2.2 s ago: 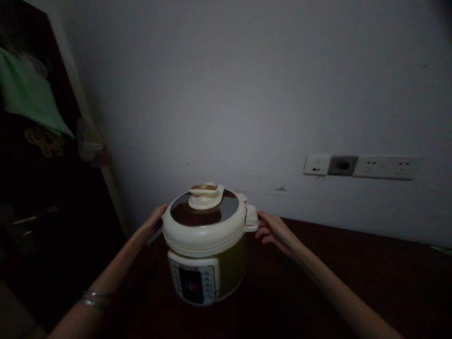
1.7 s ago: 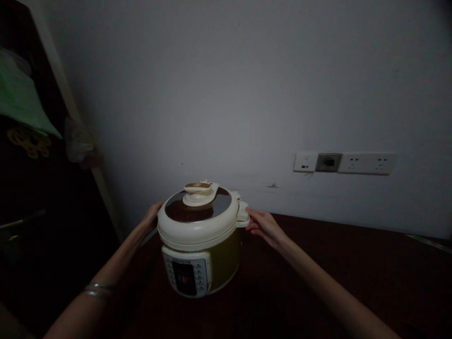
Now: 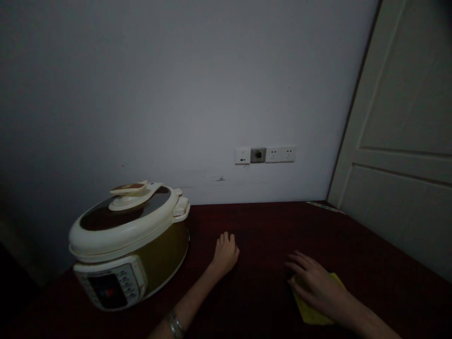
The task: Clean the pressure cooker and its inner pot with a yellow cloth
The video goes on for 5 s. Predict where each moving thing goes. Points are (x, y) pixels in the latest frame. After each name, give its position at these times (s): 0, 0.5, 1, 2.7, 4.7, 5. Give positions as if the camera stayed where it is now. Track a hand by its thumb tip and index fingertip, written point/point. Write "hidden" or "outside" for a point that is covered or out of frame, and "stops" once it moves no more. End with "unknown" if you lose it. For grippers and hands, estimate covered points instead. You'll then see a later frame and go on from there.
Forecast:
cream and gold pressure cooker: (131, 252) (131, 252) (131, 252) (146, 251) (250, 227) (250, 225)
hinged pressure cooker lid: (126, 215) (126, 215) (126, 215) (141, 214) (246, 200) (247, 198)
yellow cloth: (316, 301) (290, 299) (239, 296) hidden hidden hidden
left hand: (235, 246)/(234, 240) (235, 250)/(235, 245) (241, 247)/(243, 243) (119, 205)/(122, 212) (209, 192)/(208, 204) (209, 191)/(208, 205)
right hand: (291, 279)/(284, 267) (279, 315)/(264, 296) (246, 299)/(232, 288) (192, 197)/(191, 208) unknown

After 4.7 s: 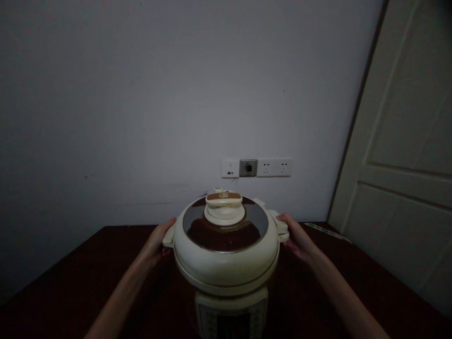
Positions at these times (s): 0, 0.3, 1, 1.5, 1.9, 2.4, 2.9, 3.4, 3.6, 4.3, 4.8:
left hand: (179, 220)/(176, 237) (179, 219)/(176, 238) (187, 197)/(190, 192) (242, 197)/(235, 199) (241, 197)/(233, 199) (240, 197)/(233, 198) (240, 197)/(233, 198) (240, 195)/(232, 198) (242, 194)/(234, 198) (240, 199)/(238, 199) (239, 200)/(239, 202)

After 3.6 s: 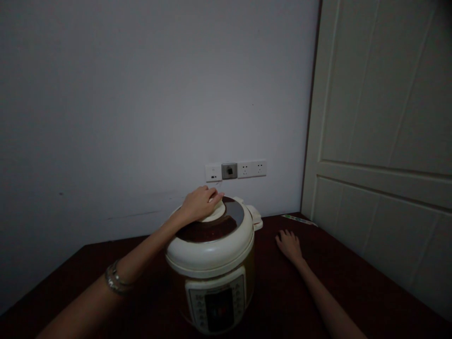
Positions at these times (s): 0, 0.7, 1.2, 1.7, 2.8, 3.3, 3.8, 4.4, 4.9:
hinged pressure cooker lid: (210, 228) (208, 228) (207, 227) (208, 229) (208, 232) (208, 231) (207, 230) (210, 218) (221, 193)
left hand: (222, 194)/(217, 199) (220, 199)/(220, 200) (220, 199)/(221, 201) (207, 183)/(213, 174) (170, 225)/(173, 229) stops
right hand: (278, 237)/(280, 234) (278, 237)/(280, 234) (278, 236)/(279, 233) (278, 211)/(276, 204) (192, 207)/(195, 202) (192, 207)/(195, 202) (192, 206)/(195, 203) (197, 193)/(199, 190) (214, 168)/(213, 169)

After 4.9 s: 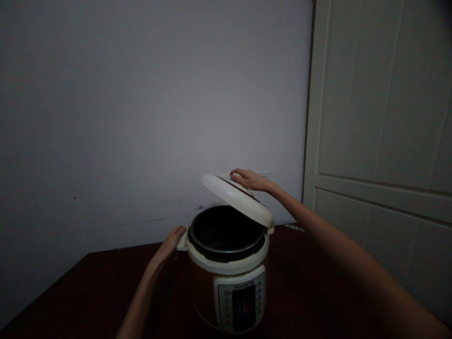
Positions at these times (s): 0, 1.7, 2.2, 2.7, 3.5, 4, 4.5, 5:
hinged pressure cooker lid: (238, 199) hidden (292, 182) stops
left hand: (189, 227)/(189, 234) (190, 227)/(189, 234) (190, 227)/(188, 234) (188, 227)/(188, 231) (191, 208)/(184, 215) (201, 225)/(187, 231) (198, 231)/(187, 235) (196, 225)/(186, 229)

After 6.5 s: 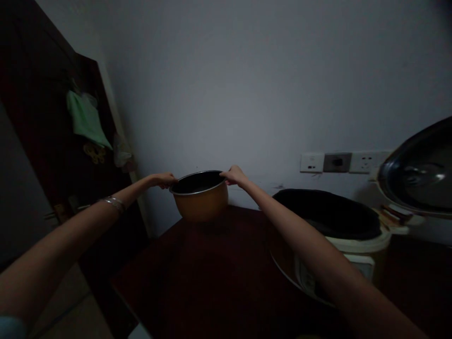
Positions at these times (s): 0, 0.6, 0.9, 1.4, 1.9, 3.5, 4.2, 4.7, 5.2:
orange and black inner pot: (201, 196) (202, 230) (204, 235) (203, 236) (200, 227) stops
yellow cloth: outside outside outside outside outside (387, 303) (298, 215) (295, 224) (305, 218)
left hand: (180, 185)/(173, 186) (183, 217)/(175, 217) (185, 219)/(178, 219) (185, 220)/(178, 221) (219, 192)/(217, 190) (279, 188)/(276, 189) (277, 190)/(275, 190) (278, 190)/(277, 191) (278, 190)/(279, 192)
right hand: (221, 176)/(224, 178) (222, 212)/(223, 213) (225, 219)/(226, 220) (227, 223)/(226, 224) (266, 275)/(254, 270) (408, 308)/(364, 270) (313, 216)/(303, 217) (310, 235)/(295, 236) (319, 227)/(312, 227)

